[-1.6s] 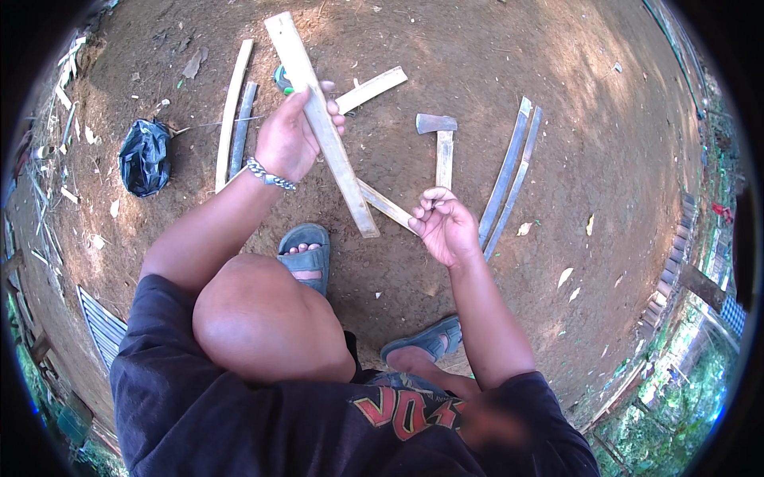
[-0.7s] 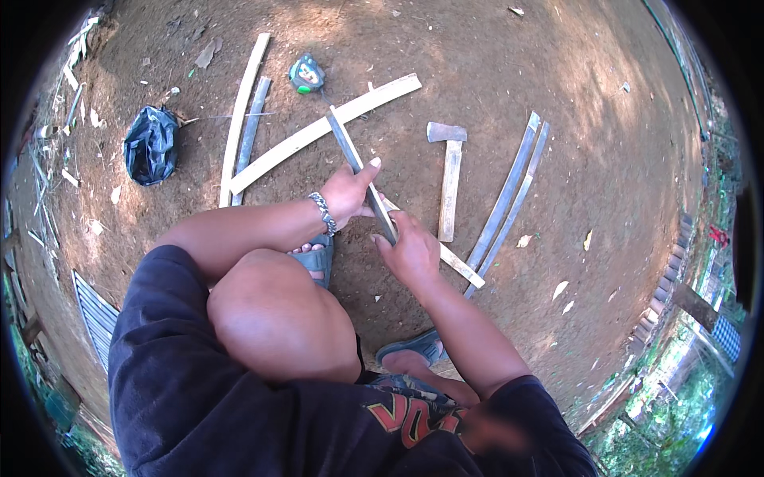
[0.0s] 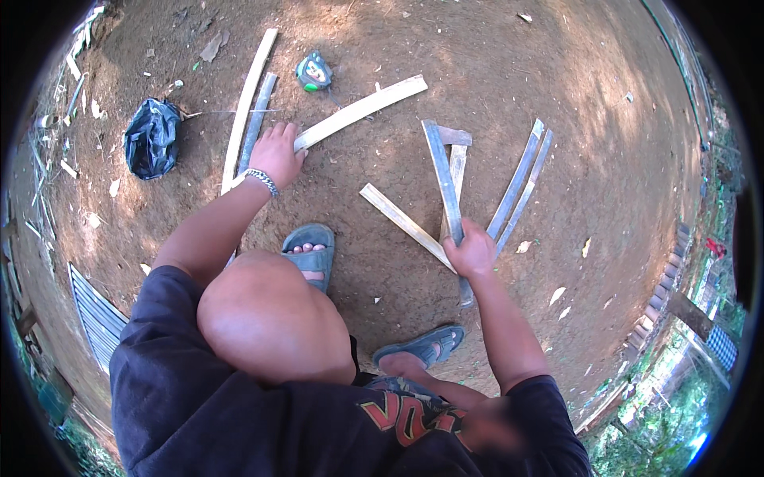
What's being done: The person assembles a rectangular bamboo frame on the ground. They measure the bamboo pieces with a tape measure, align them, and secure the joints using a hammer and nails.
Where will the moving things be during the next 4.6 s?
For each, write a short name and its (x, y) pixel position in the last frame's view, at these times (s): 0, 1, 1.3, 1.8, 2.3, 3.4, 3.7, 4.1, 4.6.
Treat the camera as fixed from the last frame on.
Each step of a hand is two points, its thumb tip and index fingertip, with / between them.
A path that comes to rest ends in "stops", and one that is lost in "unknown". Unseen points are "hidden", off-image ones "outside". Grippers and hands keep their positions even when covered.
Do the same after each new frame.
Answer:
short bamboo slat: (452, 212) (485, 177) (485, 182) (499, 192) (436, 241) (504, 219) (458, 211) (450, 207) (503, 168)
longer bamboo slat with a node: (318, 131) (307, 161) (289, 194) (210, 301) (304, 267) (316, 263) stops
short bamboo slat: (418, 234) (418, 234) (418, 234) (418, 234) (413, 228) (507, 219) (517, 208) stops
hatchet with wooden handle: (457, 171) (457, 171) (457, 171) (457, 171) (457, 171) (457, 171) (457, 171) (458, 171) (491, 141)
left hand: (303, 151)/(295, 130) (293, 184)/(286, 153) (277, 224)/(265, 194) (219, 335)/(200, 317) (305, 288)/(288, 273) (319, 278)/(303, 260) stops
right hand: (449, 237)/(460, 229) (485, 195)/(493, 179) (487, 200)/(493, 181) (503, 211)/(508, 192) (441, 263)/(451, 247) (506, 238)/(513, 218) (457, 227)/(468, 208) (439, 217)/(461, 211) (492, 176)/(513, 172)

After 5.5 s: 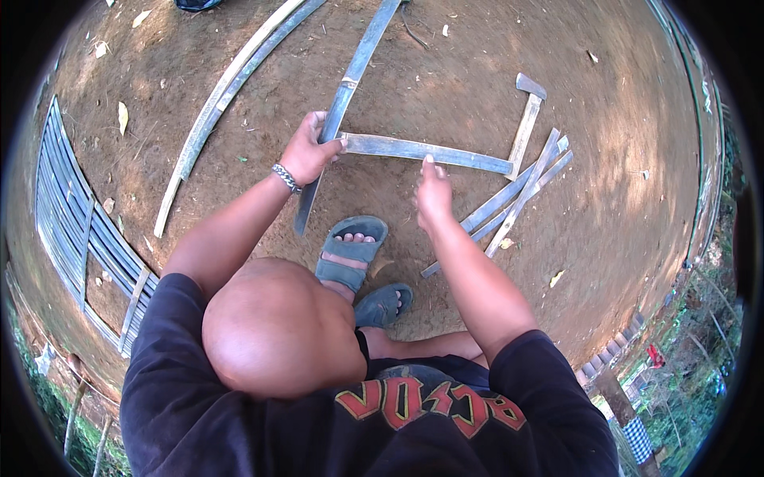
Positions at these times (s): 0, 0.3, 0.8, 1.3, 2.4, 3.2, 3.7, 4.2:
short bamboo slat: (427, 151) (417, 146) (420, 145) (463, 139) (453, 136) stops
longer bamboo slat with a node: (338, 110) (328, 105) (322, 98) (315, 136) (311, 142) (304, 137) (320, 119) (382, 68)
left hand: (344, 142)/(334, 122) (333, 137)/(327, 116) (330, 128)/(317, 107) (307, 159)/(301, 132) (302, 167)/(298, 137) (299, 159)/(291, 131) (333, 121)/(327, 90) (390, 75)/(380, 53)
right hand: (430, 158)/(424, 167) (440, 172)/(458, 152) (441, 162)/(449, 144) (465, 153)/(478, 146) (454, 151)/(468, 145) stops

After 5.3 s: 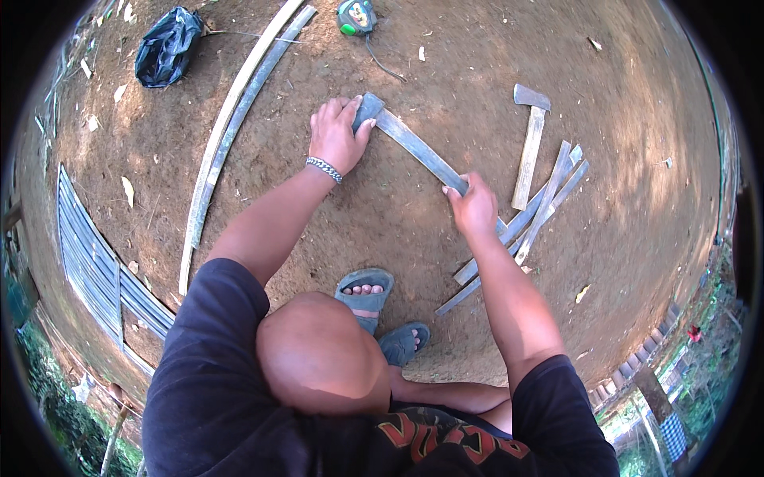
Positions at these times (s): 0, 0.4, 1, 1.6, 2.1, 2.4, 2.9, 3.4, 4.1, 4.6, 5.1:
left hand: (369, 123)/(357, 99) (368, 125)/(356, 101) (368, 123)/(358, 97) (369, 124)/(358, 98) (368, 125)/(357, 99) (366, 120)/(356, 102) (356, 119)/(353, 109) (360, 122)/(359, 118) (362, 129)/(362, 113) (361, 127)/(356, 107) (356, 120)/(350, 103)
right hand: (448, 190)/(464, 183) (449, 189)/(463, 184) (449, 191)/(463, 184) (453, 187)/(467, 180) (453, 187)/(467, 178) (453, 186)/(470, 175) (406, 178)/(397, 163) (369, 126)/(378, 92) (367, 121)/(367, 84) (363, 119)/(374, 94) (378, 114)/(391, 90)

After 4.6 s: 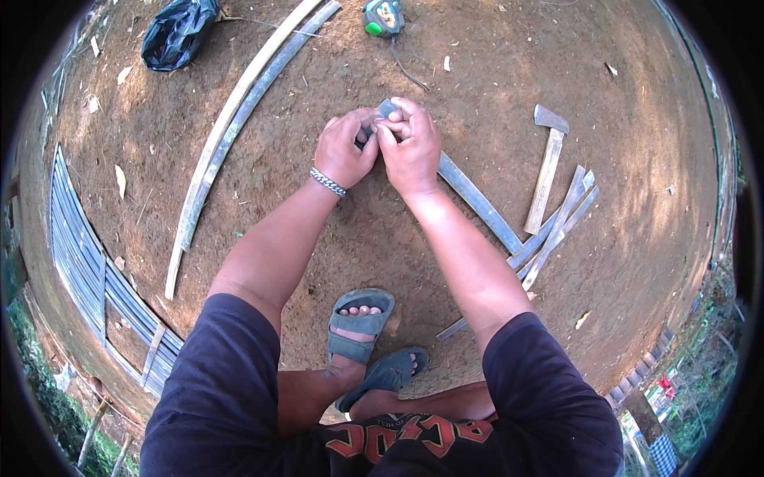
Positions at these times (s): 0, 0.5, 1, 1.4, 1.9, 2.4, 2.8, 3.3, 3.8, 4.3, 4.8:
longer bamboo slat with a node: (380, 117) (377, 123) (375, 123) (377, 119) (380, 118) (382, 115) (383, 115) (316, 176) (308, 190) stops
hatchet with wooden handle: (549, 163) (549, 163) (549, 163) (549, 163) (549, 163) (549, 163) (552, 165) (554, 158) (419, 135) (427, 128) (421, 130)
left hand: (375, 135)/(372, 113) (370, 127)/(365, 109) (365, 120)/(363, 116) (364, 118)/(362, 113) (369, 109)/(366, 107) (371, 110)/(367, 107) (373, 111)/(369, 111) (378, 112)/(373, 111) stops
right hand: (378, 127)/(393, 101) (395, 123)/(411, 98) (389, 130)/(398, 104) (375, 132)/(388, 106) (376, 133)/(387, 105) (378, 131)/(395, 101) (510, 193)/(540, 174) (532, 198)/(547, 182) (442, 190)/(448, 153) (454, 185)/(455, 145) (457, 188)/(455, 150)

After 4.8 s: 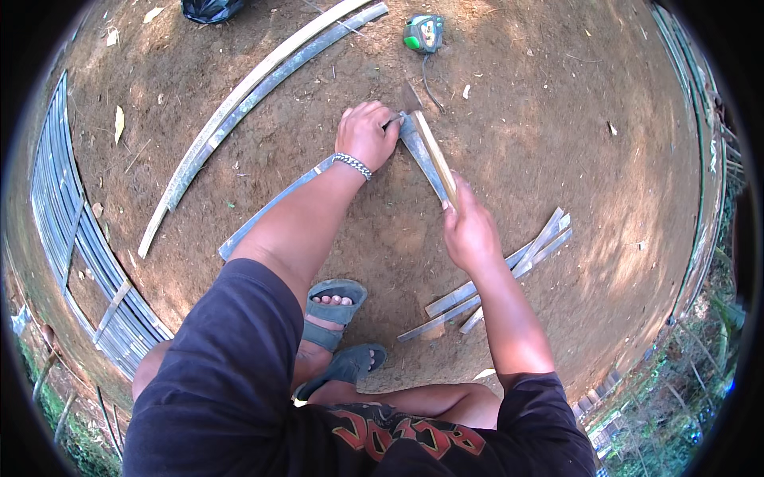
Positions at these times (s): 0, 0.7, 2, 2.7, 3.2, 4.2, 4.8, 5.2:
hatchet with wooden handle: (432, 148) (441, 137) (446, 85) (436, 144) (474, 122) (488, 121) (473, 102) (515, 91)
left hand: (395, 122)/(391, 120) (395, 123)/(389, 122) (382, 127)/(382, 113) (391, 139)/(387, 129) stops
right hand: (449, 206)/(455, 172) (452, 204)/(461, 171) (404, 124)/(448, 106) (452, 189)/(463, 158) (465, 192)/(476, 155) (470, 186)/(484, 159) (473, 174)/(486, 151) (482, 170)/(499, 147)

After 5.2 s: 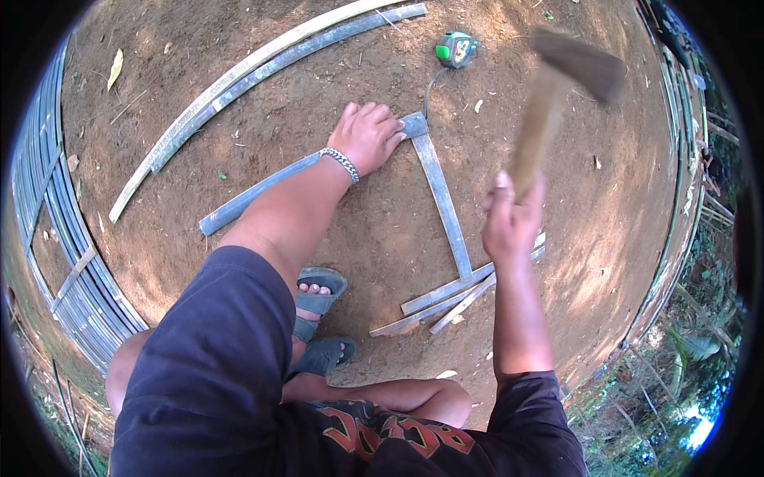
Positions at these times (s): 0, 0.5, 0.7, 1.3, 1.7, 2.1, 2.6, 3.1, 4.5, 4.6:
short bamboo slat: (443, 199) (443, 199) (443, 199) (443, 199) (443, 199) (443, 199) (481, 300) (480, 370) (442, 297) (440, 294)
longer bamboo slat with a node: (300, 166) (307, 164) (302, 167) (307, 164) (305, 163) (404, 127) (384, 226) (395, 359) (282, 279) (281, 277)
hatchet with wooden handle: (540, 123) (583, 186) (481, 145) (436, 174) (503, 182) (495, 195) stops
left hand: (403, 135)/(400, 127) (407, 138)/(402, 131) (405, 138)/(399, 131) (405, 137)/(396, 131) (406, 143)/(399, 123) (406, 142)/(406, 111) (424, 273)/(440, 247) (402, 418)/(445, 357) (367, 203)/(373, 220) (366, 202)/(371, 219)
right hand: (493, 185)/(509, 167) (482, 193)/(497, 182) (470, 197)/(482, 186) (445, 217)/(454, 202) (475, 221)/(492, 211) (455, 213)/(479, 193) (469, 298)/(474, 286) (483, 361)/(494, 351) (438, 313)/(440, 292) (435, 309)/(439, 287)

